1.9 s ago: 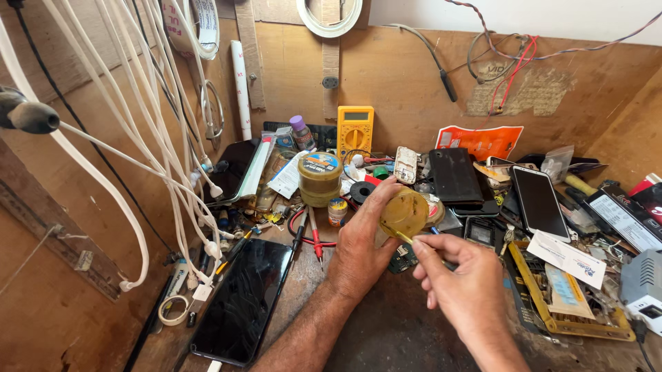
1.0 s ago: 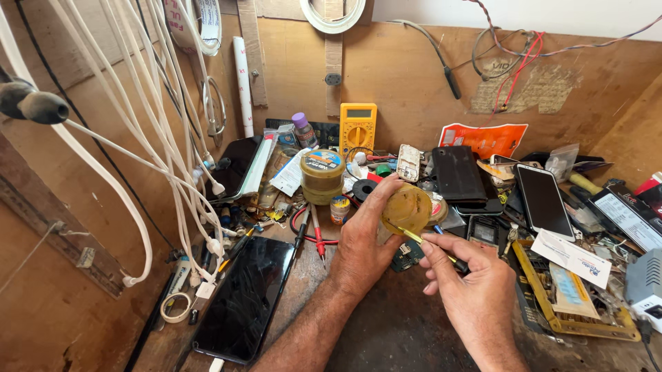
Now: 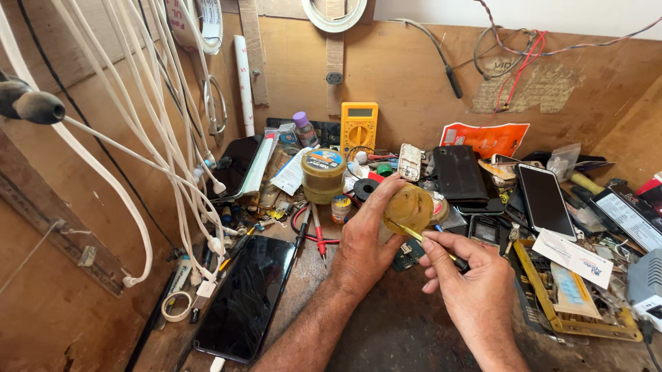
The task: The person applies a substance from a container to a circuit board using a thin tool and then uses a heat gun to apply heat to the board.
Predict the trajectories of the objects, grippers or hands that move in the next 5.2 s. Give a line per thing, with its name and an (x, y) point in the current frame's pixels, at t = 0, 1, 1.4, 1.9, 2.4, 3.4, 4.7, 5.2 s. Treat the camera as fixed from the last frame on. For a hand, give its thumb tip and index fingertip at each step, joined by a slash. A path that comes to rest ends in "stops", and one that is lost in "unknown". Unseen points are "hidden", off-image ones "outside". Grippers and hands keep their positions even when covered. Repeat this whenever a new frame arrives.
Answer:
open yellow flux container: (409, 210) (406, 208) (397, 201) (414, 189) (404, 191) stops
thin yellow-green screwdriver: (426, 243) (435, 244) (464, 260) (466, 269) (462, 276) (443, 269) stops
left hand: (409, 233)/(398, 179) (414, 233)/(395, 177) (408, 227)/(380, 177) (423, 209)/(402, 169) (410, 267)/(392, 217) (402, 266)/(384, 216) stops
right hand: (428, 244)/(426, 233) (461, 253)/(446, 250) (493, 278)/(477, 276) (485, 284)/(477, 278) (465, 279)/(463, 268) (444, 274)/(449, 262) (443, 278)/(449, 265) (439, 276)/(444, 265)

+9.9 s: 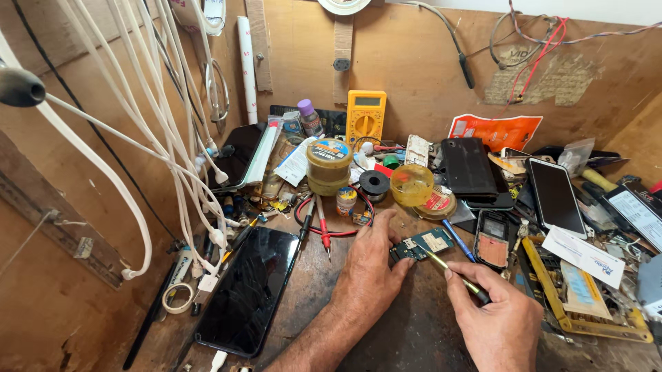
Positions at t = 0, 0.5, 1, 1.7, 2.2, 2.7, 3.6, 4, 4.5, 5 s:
open yellow flux container: (412, 185) (412, 185) (412, 185) (412, 185) (412, 185) (412, 185) (424, 186) (429, 171) (417, 207) (419, 210)
thin yellow-green screwdriver: (451, 272) (453, 273) (453, 271) (448, 270) (448, 274) (447, 272) (492, 268) (493, 260) (476, 260) (446, 239)
left hand: (408, 264)/(393, 211) (408, 263)/(392, 212) (409, 263)/(394, 212) (408, 262)/(394, 211) (409, 262)/(393, 211) (409, 263)/(394, 212) (429, 207)/(413, 159) (436, 195)/(420, 140) (434, 229)/(409, 177) (433, 230)/(408, 181)
right hand: (452, 279)/(456, 265) (453, 278)/(457, 265) (453, 277)/(458, 263) (449, 276)/(453, 263) (450, 281)/(453, 267) (447, 277)/(451, 262) (484, 263)/(494, 250) (490, 261)/(499, 248) (474, 265)/(480, 251) (437, 238)/(446, 225)

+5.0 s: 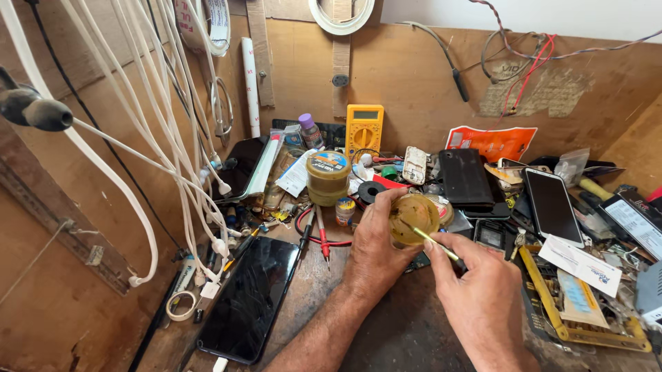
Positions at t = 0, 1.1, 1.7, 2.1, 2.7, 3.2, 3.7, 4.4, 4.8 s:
open yellow flux container: (414, 219) (417, 223) (418, 224) (418, 222) (418, 223) (417, 223) (409, 217) (415, 197) (412, 195)
thin yellow-green screwdriver: (439, 247) (443, 236) (438, 232) (431, 235) (435, 236) (439, 238) (468, 253) (496, 254) (500, 255)
small green circuit board: (419, 261) (419, 261) (419, 261) (419, 261) (419, 261) (419, 261) (419, 261) (419, 261) (439, 250)
left hand: (427, 238)/(402, 191) (424, 241)/(407, 196) (426, 245)/(411, 199) (428, 241)/(407, 194) (428, 242)/(407, 196) (427, 244)/(408, 199) (422, 239)/(393, 191) (426, 220)/(402, 170) (444, 270)/(427, 235)
right hand: (430, 246)/(439, 233) (438, 242)/(444, 230) (434, 233)/(439, 223) (425, 235)/(429, 230) (434, 238)/(433, 235) (435, 239)/(440, 231) (465, 256)/(470, 243) (495, 259)/(502, 246) (498, 258)/(507, 251)

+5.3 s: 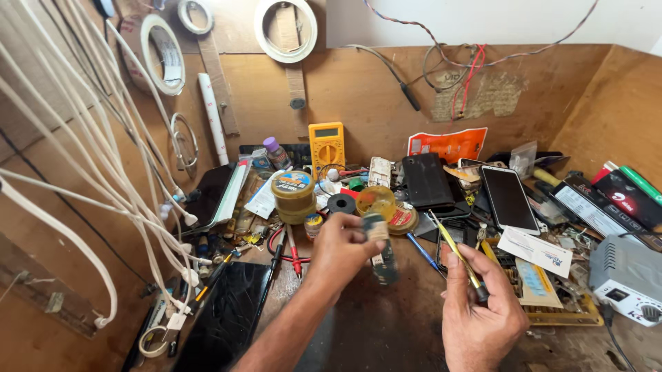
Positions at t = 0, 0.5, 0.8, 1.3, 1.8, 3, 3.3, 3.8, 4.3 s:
thin yellow-green screwdriver: (458, 254) (437, 275) (421, 271) (411, 266) (405, 267) (410, 271) stops
small green circuit board: (380, 249) (369, 251) (356, 241) (354, 239) (353, 239) (355, 242) stops
left hand: (381, 243)/(366, 223) (368, 245)/(357, 239) (355, 238)/(347, 233) (350, 237)/(349, 232) (351, 238)/(349, 233) (353, 240)/(350, 234) stops
right hand: (451, 253)/(462, 246) (439, 281)/(442, 264) (422, 279)/(424, 260) (411, 270)/(415, 254) (406, 273)/(409, 257) (412, 276)/(414, 261) (411, 278)/(412, 262) stops

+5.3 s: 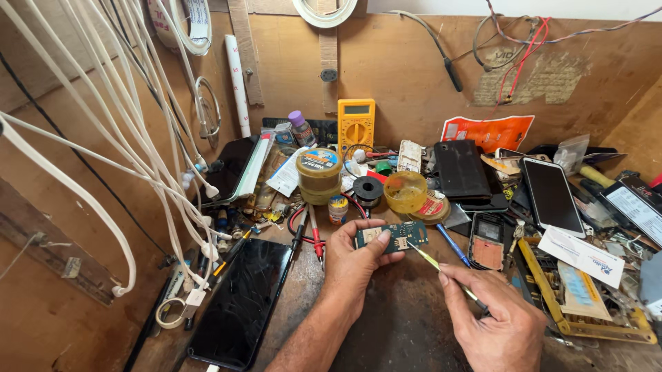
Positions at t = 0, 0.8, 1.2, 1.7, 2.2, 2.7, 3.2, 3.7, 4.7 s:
thin yellow-green screwdriver: (446, 273) (445, 275) (451, 275) (465, 272) (441, 269) (434, 265) (430, 266) (428, 262) (423, 261)
left hand: (386, 233)/(383, 225) (386, 231)/(384, 226) (385, 232)/(383, 225) (388, 232)/(369, 216) (390, 233)/(375, 213) (390, 234)/(376, 213) (386, 232)/(372, 214) (387, 233)/(374, 214) (390, 233)/(378, 213)
right hand: (448, 278)/(451, 264) (447, 280)/(449, 265) (453, 282)/(453, 265) (462, 277)/(467, 258) (448, 278)/(451, 260) (446, 277)/(448, 263) (447, 283)/(446, 266) (447, 278)/(446, 263) (441, 280)/(440, 263)

